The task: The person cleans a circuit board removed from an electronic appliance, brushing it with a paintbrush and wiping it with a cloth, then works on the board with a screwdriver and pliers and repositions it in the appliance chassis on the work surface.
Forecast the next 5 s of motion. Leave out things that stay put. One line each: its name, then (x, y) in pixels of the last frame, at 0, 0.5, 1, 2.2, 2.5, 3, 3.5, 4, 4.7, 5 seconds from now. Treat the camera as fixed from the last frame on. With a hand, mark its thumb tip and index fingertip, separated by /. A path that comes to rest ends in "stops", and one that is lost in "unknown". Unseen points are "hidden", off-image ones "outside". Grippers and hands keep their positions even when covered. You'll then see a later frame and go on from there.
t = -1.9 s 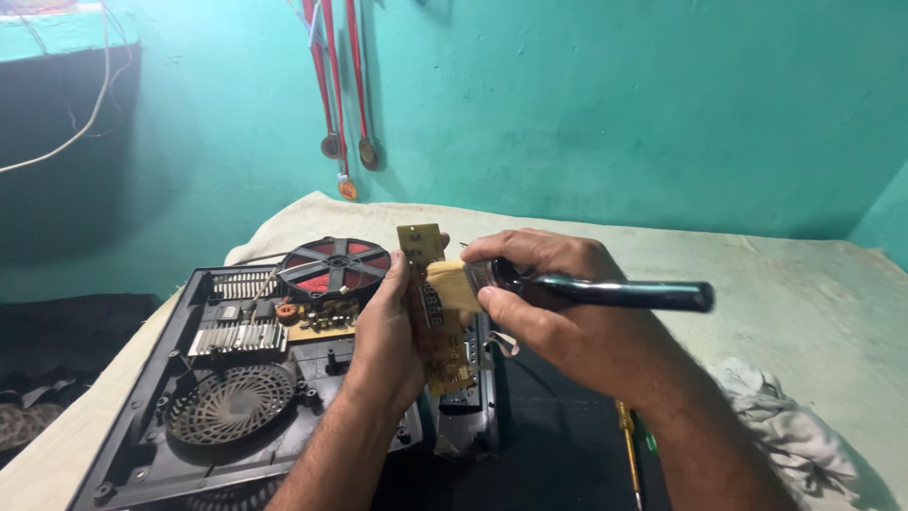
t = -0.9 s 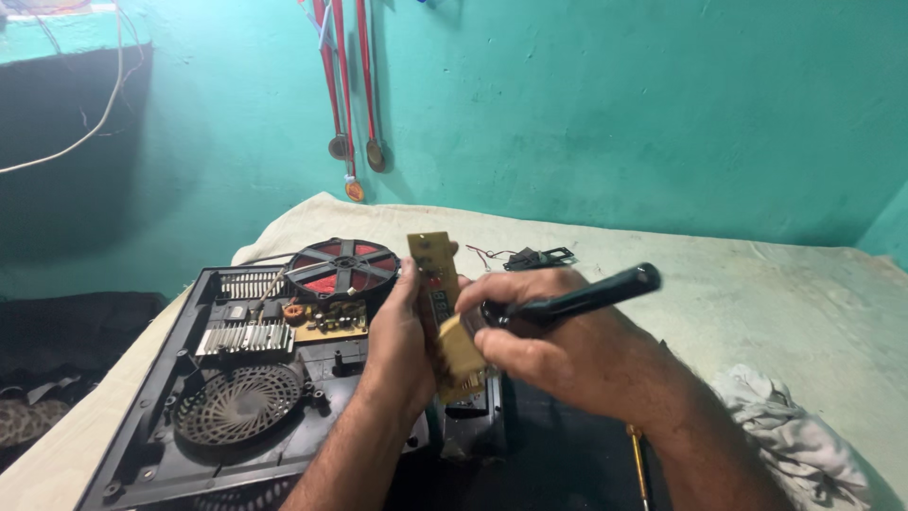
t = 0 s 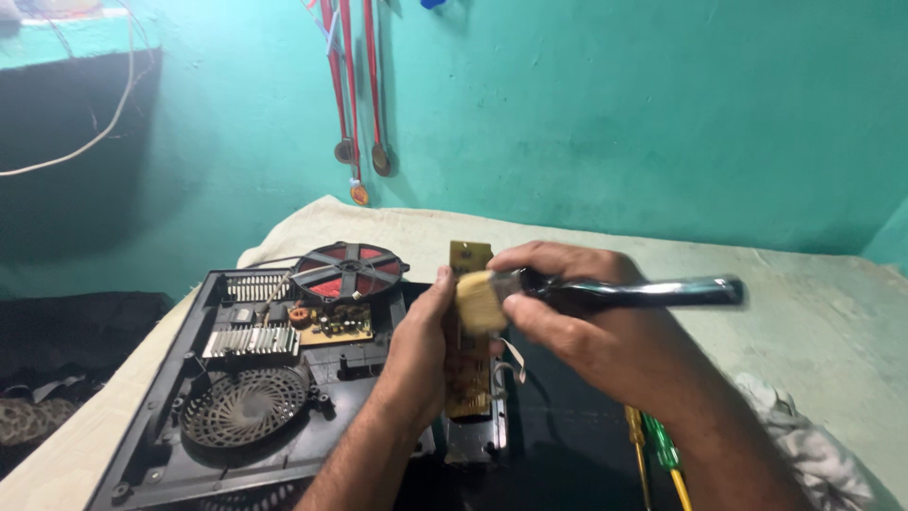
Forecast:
long green and yellow circuit board: (470, 331) (464, 342) (460, 287) (449, 293) (446, 287) (444, 283) (448, 286) (453, 306) (452, 319) (439, 318)
black-handled paintbrush: (567, 295) (540, 329) (525, 322) (542, 328) (518, 388) (528, 367) (547, 335) (522, 302) (518, 303) (513, 335)
left hand: (443, 271)/(487, 291) (438, 290)/(474, 301) (437, 232)/(480, 252) (420, 237)/(467, 254) (415, 231)/(461, 242) (414, 231)/(455, 241) (417, 233)/(462, 245) (432, 250)/(469, 268) (430, 257)/(468, 275) (421, 258)/(462, 281)
right hand: (505, 305)/(487, 264) (503, 327)/(484, 290) (484, 337)/(457, 279) (492, 347)/(470, 303) (455, 388)/(434, 336) (458, 386)/(437, 336) (499, 349)/(482, 303) (476, 304)/(455, 249) (477, 303)/(450, 257) (471, 344)/(444, 304)

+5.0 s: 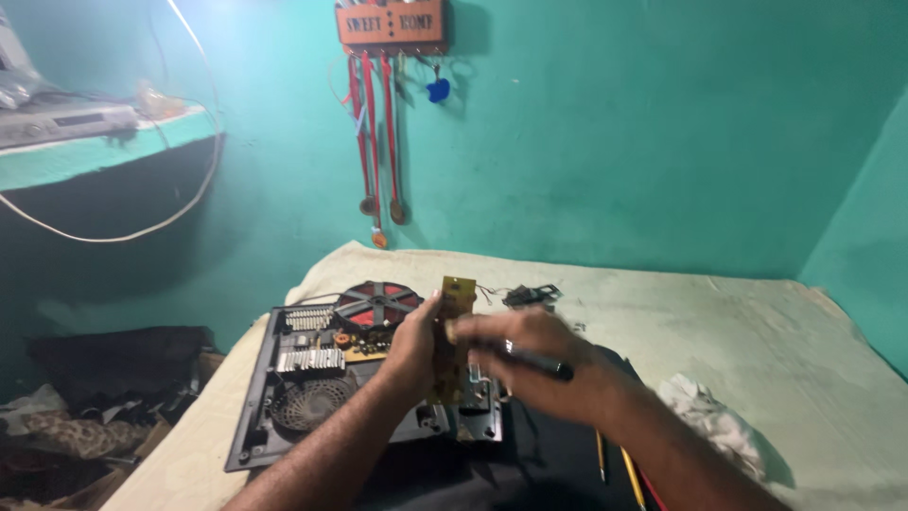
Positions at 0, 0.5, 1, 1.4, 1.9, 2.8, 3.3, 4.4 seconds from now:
long green and yellow circuit board: (451, 341) (451, 325) (449, 327) (446, 338) (445, 362) (443, 369) (450, 374) (475, 379)
black-handled paintbrush: (506, 349) (496, 370) (503, 404) (533, 313) (503, 406) (528, 357) (519, 433) (519, 433)
crumpled white cloth: (709, 422) (709, 422) (709, 422) (709, 422) (709, 422) (709, 422) (709, 422) (456, 306)
left hand: (436, 294)/(468, 311) (433, 281)/(465, 292) (437, 280)/(462, 293) (443, 294)/(467, 306) (413, 282)/(476, 303) (415, 290)/(471, 319) (428, 290)/(473, 330) (434, 279)/(486, 293)
right hand: (477, 355)/(457, 329) (468, 379)/(448, 351) (471, 407)/(449, 380) (490, 312)/(488, 285) (465, 417)/(444, 385) (507, 377)/(501, 349) (553, 389)/(556, 380) (467, 327)/(461, 295)

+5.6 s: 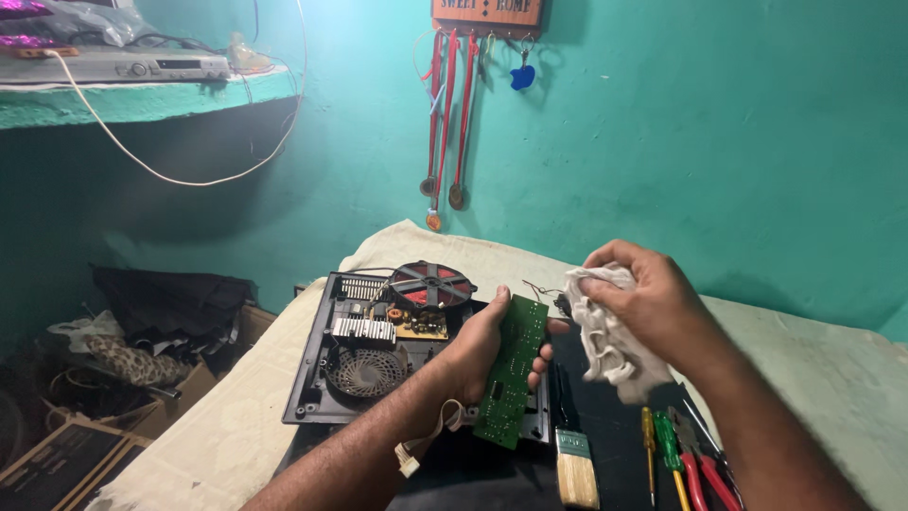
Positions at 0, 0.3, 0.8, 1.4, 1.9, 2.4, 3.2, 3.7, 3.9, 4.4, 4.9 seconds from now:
long green and yellow circuit board: (512, 372) (521, 389) (521, 385) (524, 376) (535, 369) (515, 351) (497, 333) (487, 323) (491, 325) (493, 282) (530, 305)
crumpled white cloth: (613, 329) (555, 325) (562, 316) (608, 317) (552, 330) (520, 357) (587, 357) (620, 353) (644, 378) (621, 400) (621, 400)
left hand: (502, 287)/(561, 330) (526, 306)/(556, 345) (533, 309)/(562, 347) (523, 300)/(572, 336) (506, 288)/(554, 314) (475, 284)/(530, 296) (445, 275)/(505, 284) (436, 262)/(489, 276) (435, 261)/(488, 277) (440, 243)/(478, 247) (507, 292)/(512, 295)
right hand: (584, 281)/(576, 277) (538, 329)/(540, 315) (551, 316)/(550, 305) (601, 267)/(589, 269) (535, 329)/(540, 310) (526, 364)/(512, 336) (583, 336)/(576, 320) (620, 303)/(609, 314) (627, 342)/(627, 324) (513, 327)/(511, 296) (567, 308)/(543, 289)

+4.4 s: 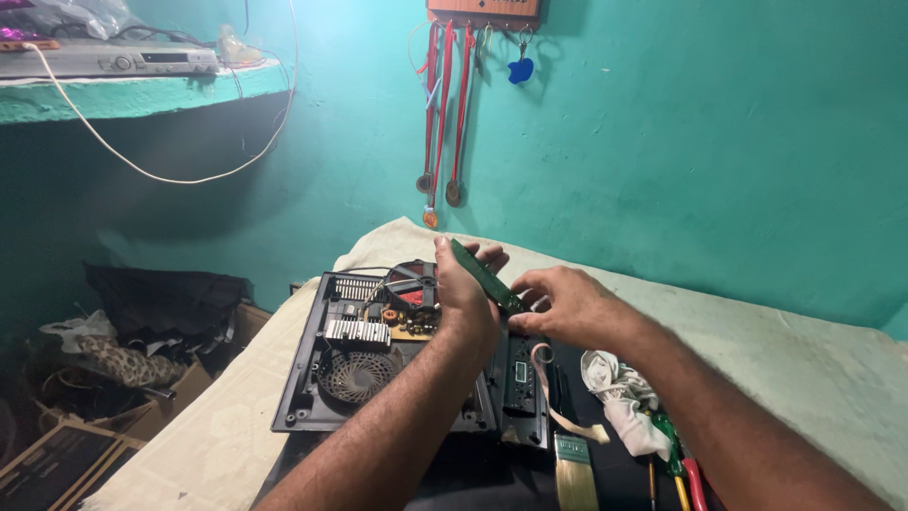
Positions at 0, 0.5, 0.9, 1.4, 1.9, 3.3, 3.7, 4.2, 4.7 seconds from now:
long green and yellow circuit board: (490, 281) (528, 304) (525, 311) (545, 337) (565, 319) (558, 322) (552, 313) (563, 316) (551, 307)
left hand: (436, 241)/(475, 245) (504, 291)/(509, 294) (510, 326)/(508, 315) (502, 297)/(503, 297) (500, 378)/(496, 394) (461, 357)/(475, 321) (525, 392)/(506, 314) (497, 352)/(524, 338) (501, 382)/(528, 356)
right hand: (510, 328)/(508, 296) (566, 308)/(541, 288) (549, 305)/(549, 309) (555, 331)/(555, 324) (574, 316)/(564, 311) (567, 317)/(558, 310) (561, 307)/(550, 304) (555, 286)/(547, 300) (518, 324)/(527, 309)

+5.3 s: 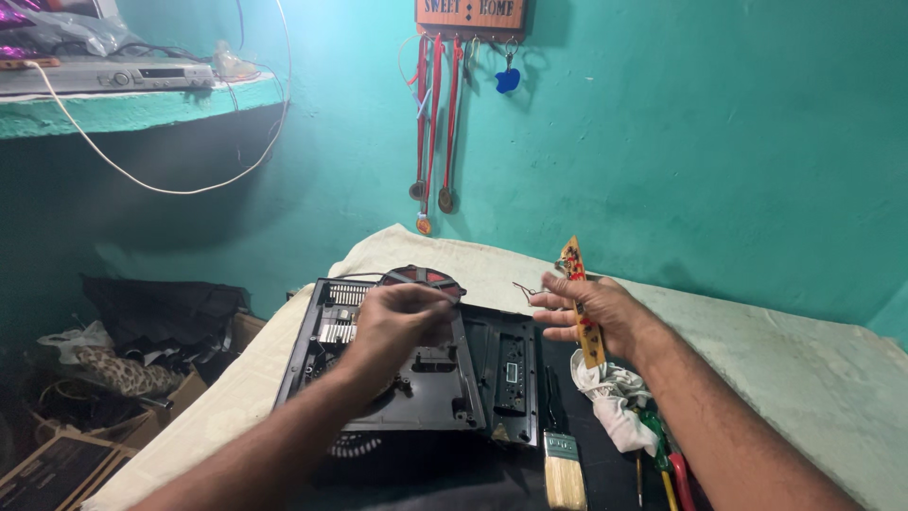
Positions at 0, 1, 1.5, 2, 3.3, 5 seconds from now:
long green and yellow circuit board: (583, 302) (547, 297) (580, 268) (606, 297) (564, 280) (550, 287)
left hand: (443, 304)/(449, 303) (479, 370)/(469, 324) (546, 350)/(547, 374) (387, 206)/(395, 209) (179, 486)/(188, 483) unknown
right hand: (549, 277)/(545, 288) (506, 274)/(516, 280) (543, 243)/(554, 254) (580, 302)/(600, 306) (533, 282)/(546, 283) (536, 304)/(550, 311)

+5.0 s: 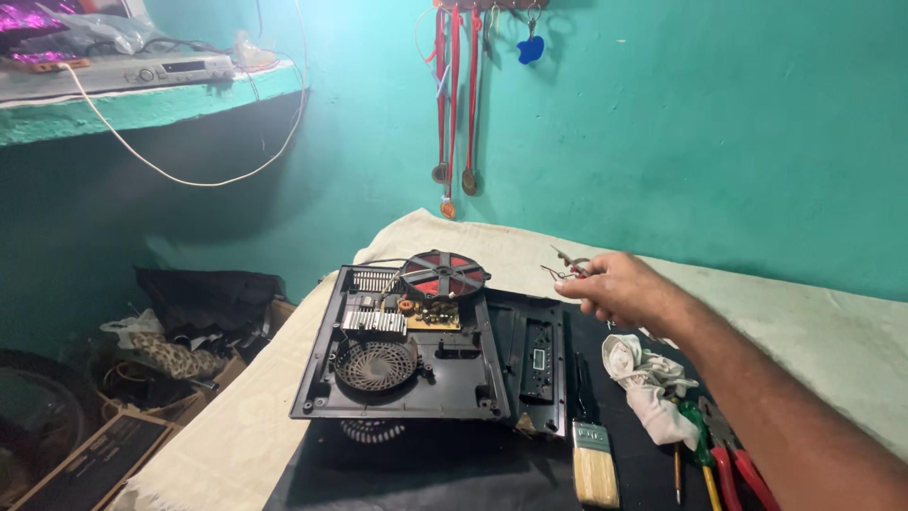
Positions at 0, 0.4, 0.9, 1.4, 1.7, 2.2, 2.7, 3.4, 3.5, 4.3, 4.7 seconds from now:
long green and yellow circuit board: (579, 270) (557, 297) (585, 306) (541, 323) (547, 318) (545, 316) (542, 319) (542, 333) (539, 339) (541, 344) (539, 361)
right hand: (564, 288)/(580, 295) (562, 324)/(567, 298) (597, 332)/(588, 297) (566, 327)/(536, 314) (569, 328)/(532, 326) (565, 326)/(525, 319) (571, 313)/(566, 310) (554, 327)/(547, 331) (549, 330)/(542, 335) (551, 336)/(550, 337) (548, 356)/(554, 347)

